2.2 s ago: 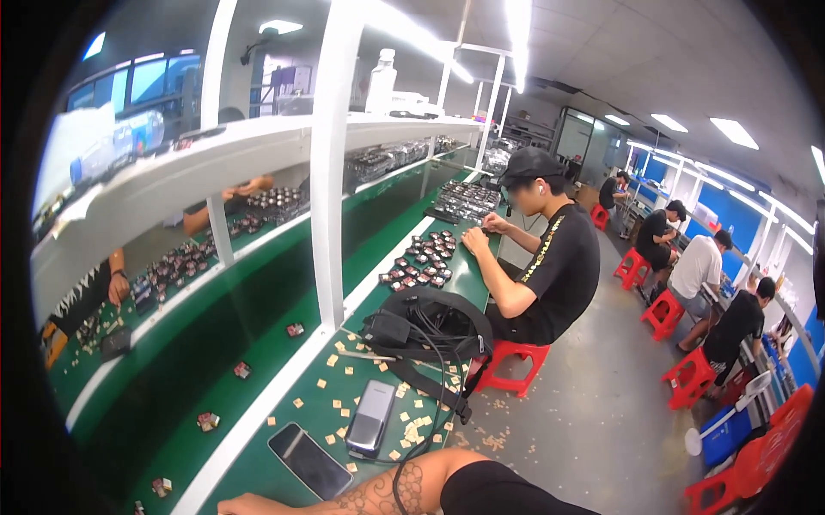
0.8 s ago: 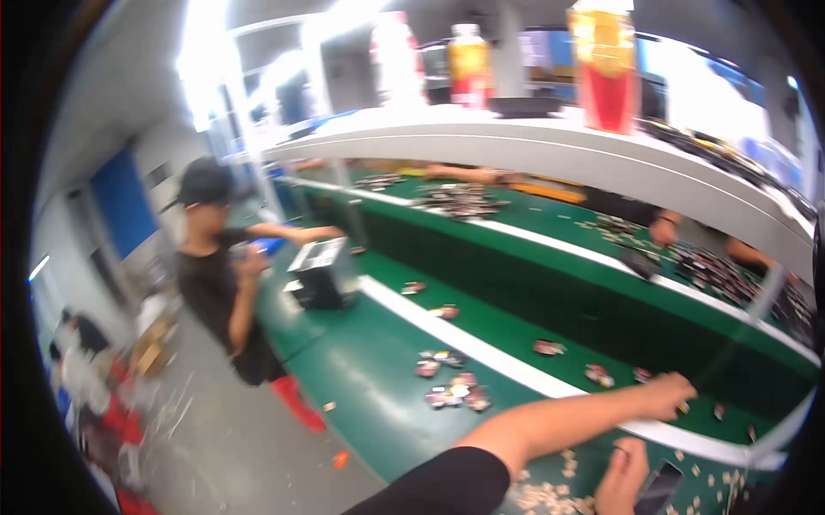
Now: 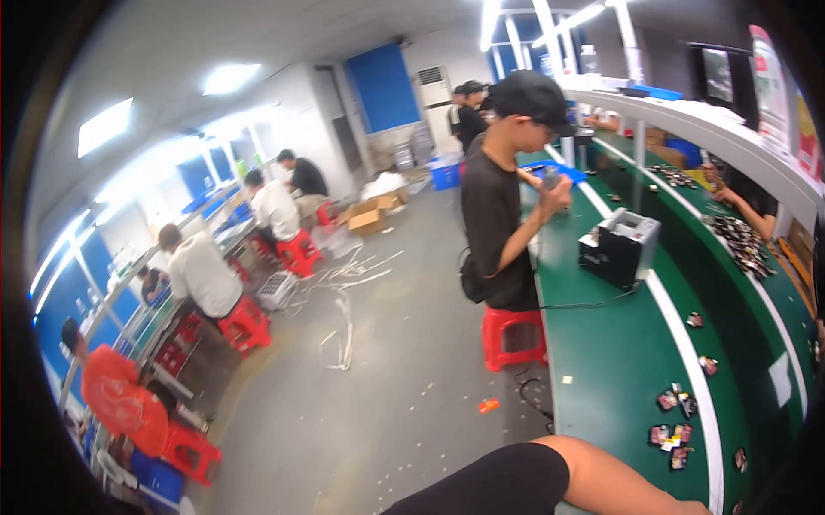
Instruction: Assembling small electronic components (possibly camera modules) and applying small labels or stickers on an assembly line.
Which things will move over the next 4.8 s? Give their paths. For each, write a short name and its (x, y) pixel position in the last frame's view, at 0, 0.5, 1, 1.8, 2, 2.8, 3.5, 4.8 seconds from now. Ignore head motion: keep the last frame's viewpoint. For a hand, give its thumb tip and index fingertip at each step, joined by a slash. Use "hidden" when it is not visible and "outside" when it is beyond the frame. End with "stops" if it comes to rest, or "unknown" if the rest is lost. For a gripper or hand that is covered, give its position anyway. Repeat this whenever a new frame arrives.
left hand: outside outside outside outside outside outside outside (742, 480)/(750, 474)

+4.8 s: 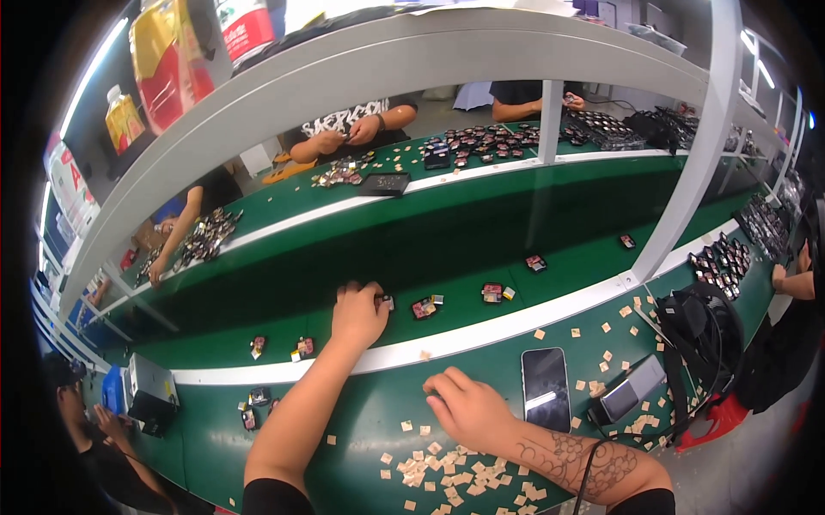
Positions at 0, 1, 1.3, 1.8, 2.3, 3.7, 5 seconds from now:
small black electronic module: (384, 304) (401, 299) stops
small black electronic module: (494, 294) (502, 304) (504, 334) (416, 407) (444, 405) (420, 430) (426, 423)
left hand: (384, 303)/(382, 291) (498, 312)/(512, 296) (495, 349)/(510, 327) (420, 428)/(429, 379) (453, 421)/(449, 392) (426, 444)/(427, 424) (432, 440)/(423, 424)
right hand: (429, 403)/(429, 393) (426, 427)/(419, 417) (431, 424)/(419, 411) (446, 414)/(438, 406) (475, 406)/(471, 404) (447, 422)/(442, 412) (443, 427)/(440, 417)

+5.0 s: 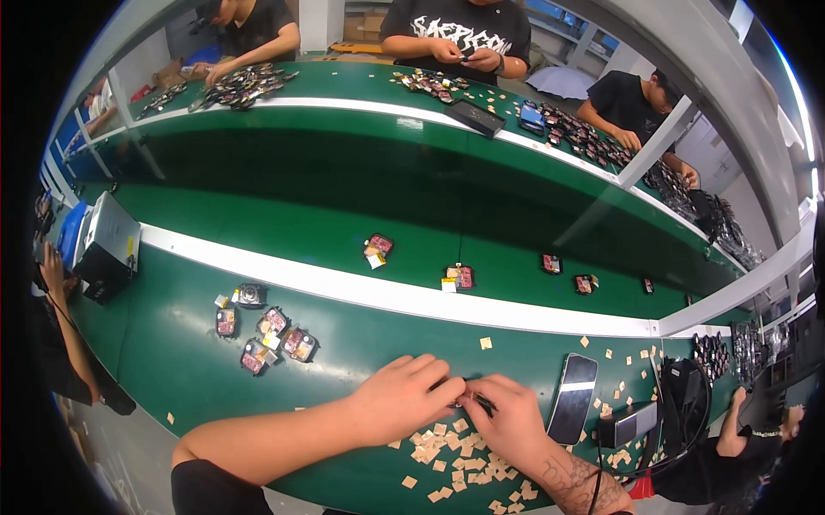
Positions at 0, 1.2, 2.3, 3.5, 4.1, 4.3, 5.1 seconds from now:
small black electronic module: (462, 397) (469, 402) (603, 303) (618, 298) stops
small black electronic module: (584, 283) (584, 283) (584, 283) (540, 297) (519, 374) (500, 394) (438, 386)
left hand: (450, 414)/(452, 395) (450, 416)/(457, 389) (556, 299)/(571, 277) (459, 288)/(474, 281) (430, 372)/(446, 353) (431, 405)/(451, 383) (435, 415)/(448, 380)
right hand: (464, 403)/(466, 390) (470, 411)/(465, 396) (434, 407)/(440, 395) (443, 403)/(448, 396) (470, 394)/(467, 385) (471, 402)/(467, 396) (470, 415)/(480, 411)

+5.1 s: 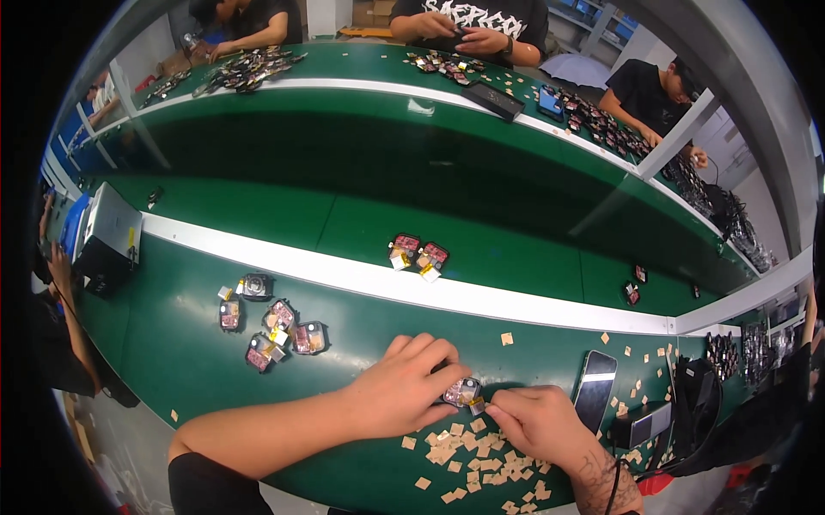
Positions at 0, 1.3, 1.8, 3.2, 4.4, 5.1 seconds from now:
small black electronic module: (463, 393) (462, 395) (466, 393) (476, 405) (494, 243) (554, 257)
small black electronic module: (404, 247) (404, 247) (404, 247) (404, 247) (404, 247) (540, 312)
left hand: (450, 412)/(465, 376) (452, 415)/(468, 390) (443, 420)/(456, 403) (450, 409)/(460, 383) (462, 228)/(465, 204) (486, 298)/(508, 282)
right hand: (487, 414)/(498, 410) (479, 415)/(474, 396) (486, 408)/(480, 390) (466, 405)/(471, 387) (472, 388)/(473, 383) (505, 371)/(499, 356)

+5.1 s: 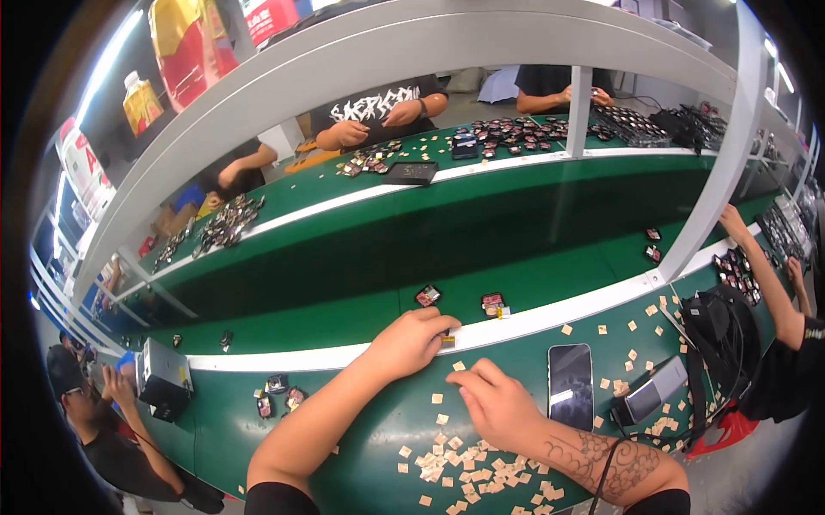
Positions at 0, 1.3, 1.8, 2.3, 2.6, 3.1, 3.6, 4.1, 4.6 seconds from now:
small black electronic module: (445, 337) (413, 401) (424, 401) (422, 406) (422, 408) (428, 404) (453, 305) (478, 291) (478, 291)
small black electronic module: (494, 304) (494, 304) (494, 304) (494, 304) (494, 304) (494, 304) (494, 304) (565, 285) (450, 373)
left hand: (441, 340)/(455, 320) (445, 423)/(447, 387) (438, 430)/(453, 412) (438, 428)/(449, 407) (447, 428)/(449, 407) (449, 423)/(446, 395) (443, 312)/(445, 300) (567, 292)/(585, 272) (448, 391)/(468, 370)
right hand: (465, 392)/(452, 382) (475, 413)/(460, 400) (482, 410)/(467, 398) (470, 413)/(457, 399) (466, 416)/(459, 403) (465, 404)/(463, 390) (459, 389)/(463, 358) (454, 421)/(436, 407) (439, 433)/(439, 423)

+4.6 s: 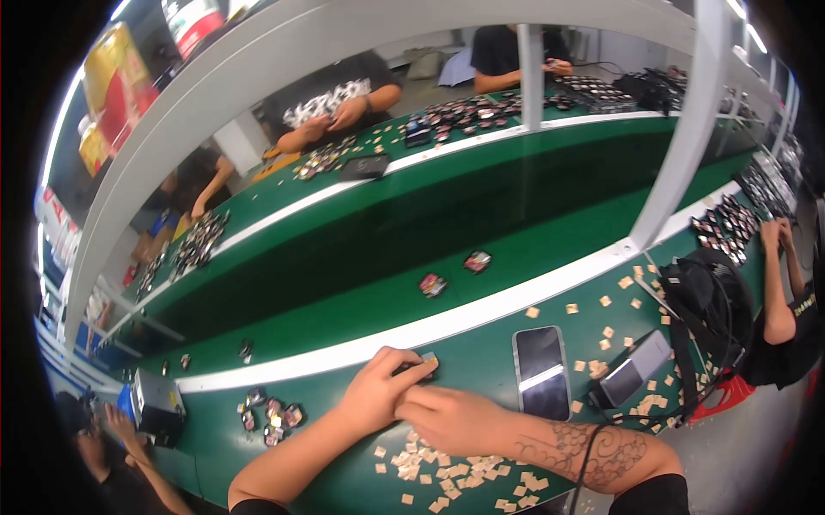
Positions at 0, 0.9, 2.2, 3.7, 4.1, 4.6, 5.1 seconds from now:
small black electronic module: (423, 366) (364, 399) (366, 400) (356, 404) (381, 402) (374, 381) (332, 314)
left hand: (418, 387)/(434, 363) (429, 413)/(423, 384) (418, 424)/(424, 403) (417, 421)/(409, 402) (411, 413)/(407, 396) (396, 381)/(392, 367) (363, 308)/(358, 293)
right hand: (412, 431)/(410, 421) (456, 395)/(447, 387) (442, 394)/(432, 386) (423, 390)/(424, 378) (420, 403)/(415, 391) (437, 375)/(435, 357) (435, 374)/(431, 369)

